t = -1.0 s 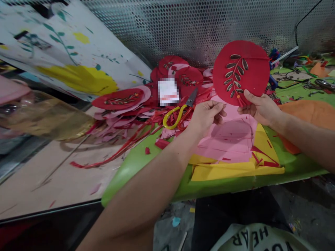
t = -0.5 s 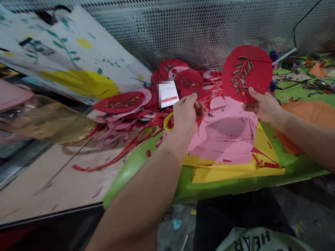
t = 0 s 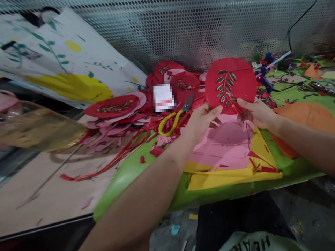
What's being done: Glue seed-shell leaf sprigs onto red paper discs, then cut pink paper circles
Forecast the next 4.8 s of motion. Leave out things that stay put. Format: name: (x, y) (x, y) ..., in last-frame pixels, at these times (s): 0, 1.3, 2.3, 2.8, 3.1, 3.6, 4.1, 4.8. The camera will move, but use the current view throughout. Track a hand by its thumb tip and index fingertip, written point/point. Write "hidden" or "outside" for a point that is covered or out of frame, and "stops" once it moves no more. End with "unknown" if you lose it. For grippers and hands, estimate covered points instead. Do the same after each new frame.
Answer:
red paper disc with seed-shell sprig: (231, 85) (214, 90) (236, 115) (235, 135) (232, 128) (227, 123) (218, 111) (206, 100)
left hand: (225, 107)/(220, 110) (217, 99)/(212, 107) (231, 120)/(226, 122) (236, 117)/(233, 120) (228, 110)/(227, 114) (224, 107)/(220, 110) (203, 95)/(203, 99) (188, 88)/(191, 93)
right hand: (232, 99)/(236, 105) (227, 113)/(235, 120) (239, 91)/(244, 95) (230, 108)/(231, 111) (235, 112)/(232, 109) (238, 103)/(238, 108) (245, 87)/(246, 101) (229, 114)/(236, 118)

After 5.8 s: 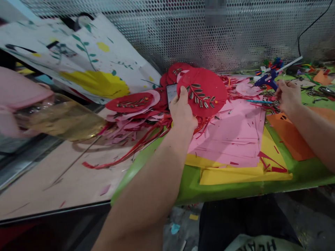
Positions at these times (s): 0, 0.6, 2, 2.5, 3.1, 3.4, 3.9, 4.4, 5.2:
red paper disc with seed-shell sprig: (202, 92) (232, 106) (240, 115) (242, 114) (239, 113) (243, 117) (236, 107) (237, 95) (249, 82)
left hand: (182, 84)/(185, 87) (220, 93)/(221, 98) (233, 98)/(231, 107) (240, 108)/(236, 106) (235, 107)/(232, 106) (240, 111)/(236, 111) (229, 103)/(227, 104) (230, 97)/(229, 102) (226, 112)/(227, 113)
right hand: (279, 82)/(279, 83) (242, 103)/(246, 107) unknown

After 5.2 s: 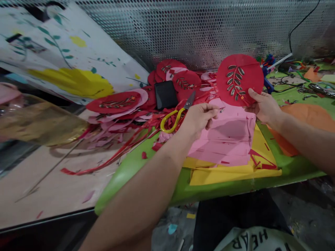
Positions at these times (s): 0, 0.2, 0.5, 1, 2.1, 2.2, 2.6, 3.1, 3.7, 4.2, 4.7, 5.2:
red paper disc with seed-shell sprig: (240, 80) (239, 82) (229, 92) (228, 105) (234, 120) (237, 123) (236, 126) (236, 125) (237, 124) (238, 118) (236, 113) (225, 94)
left hand: (217, 111)/(218, 112) (205, 99)/(205, 112) (213, 101)/(211, 101) (220, 102)/(216, 106) (229, 114)/(224, 115) (231, 116)/(227, 117) (233, 117)/(230, 118) (232, 117)/(228, 118) (233, 116)/(229, 119) (226, 113)/(220, 121) (223, 110)/(216, 117) (211, 97)/(207, 107)
right hand: (245, 88)/(245, 93) (244, 88)/(245, 94) (237, 98)/(239, 101) (240, 93)/(239, 92) (239, 96)/(245, 94) (235, 103)/(242, 101) (238, 98)/(246, 105) (254, 77)/(263, 92) (236, 104)/(242, 106) (246, 91)/(251, 96) (253, 85)/(257, 90) (251, 81)/(245, 98)

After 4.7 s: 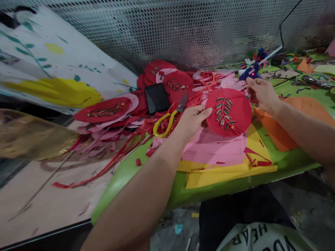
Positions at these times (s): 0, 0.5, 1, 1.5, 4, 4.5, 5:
red paper disc with seed-shell sprig: (228, 112) (216, 93) (220, 87) (198, 81) (158, 69) stops
left hand: (216, 110)/(209, 118) (202, 97)/(198, 108) (218, 104)/(214, 114) (198, 98)/(195, 105) unknown
right hand: (245, 81)/(249, 86) (242, 77)/(237, 96) (227, 96)/(231, 100) (238, 96)/(239, 95) (237, 108)/(237, 112) (234, 113)/(228, 109) (230, 114)/(225, 110)

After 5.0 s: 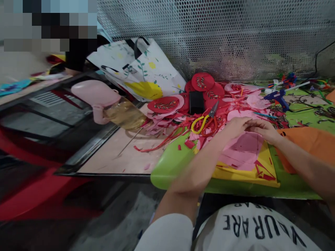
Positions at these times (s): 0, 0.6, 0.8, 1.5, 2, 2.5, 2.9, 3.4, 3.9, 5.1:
left hand: (247, 123)/(251, 123) (247, 125)/(246, 127) (247, 125)/(247, 125) (248, 127)/(254, 127) (250, 131)/(257, 131) (250, 130)/(257, 130) (253, 132)/(256, 133) (252, 131)/(256, 131) (252, 130)/(256, 130) (261, 130)/(254, 133)

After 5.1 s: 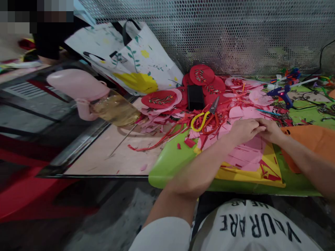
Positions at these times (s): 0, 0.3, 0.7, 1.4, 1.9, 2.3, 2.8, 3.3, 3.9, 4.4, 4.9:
scissors with yellow and red handles: (207, 115) (207, 115) (207, 115) (207, 115) (211, 115) (208, 113) (215, 107) (245, 132) (243, 134) stops
left hand: (265, 128)/(257, 130) (261, 127)/(256, 127) (237, 115)/(239, 113) (217, 119)/(215, 117) (211, 120)/(207, 114) (209, 119)/(207, 108) (218, 113)/(210, 100) (242, 136)/(242, 128) (245, 132)/(243, 132) stops
right hand: (255, 131)/(250, 124) (257, 130)/(251, 124) (258, 122)/(255, 117) (259, 123)/(257, 119) (279, 104)/(278, 104) (263, 109)/(261, 109) (258, 114)/(256, 114) (264, 110)/(260, 109) (225, 98)/(225, 97) unknown

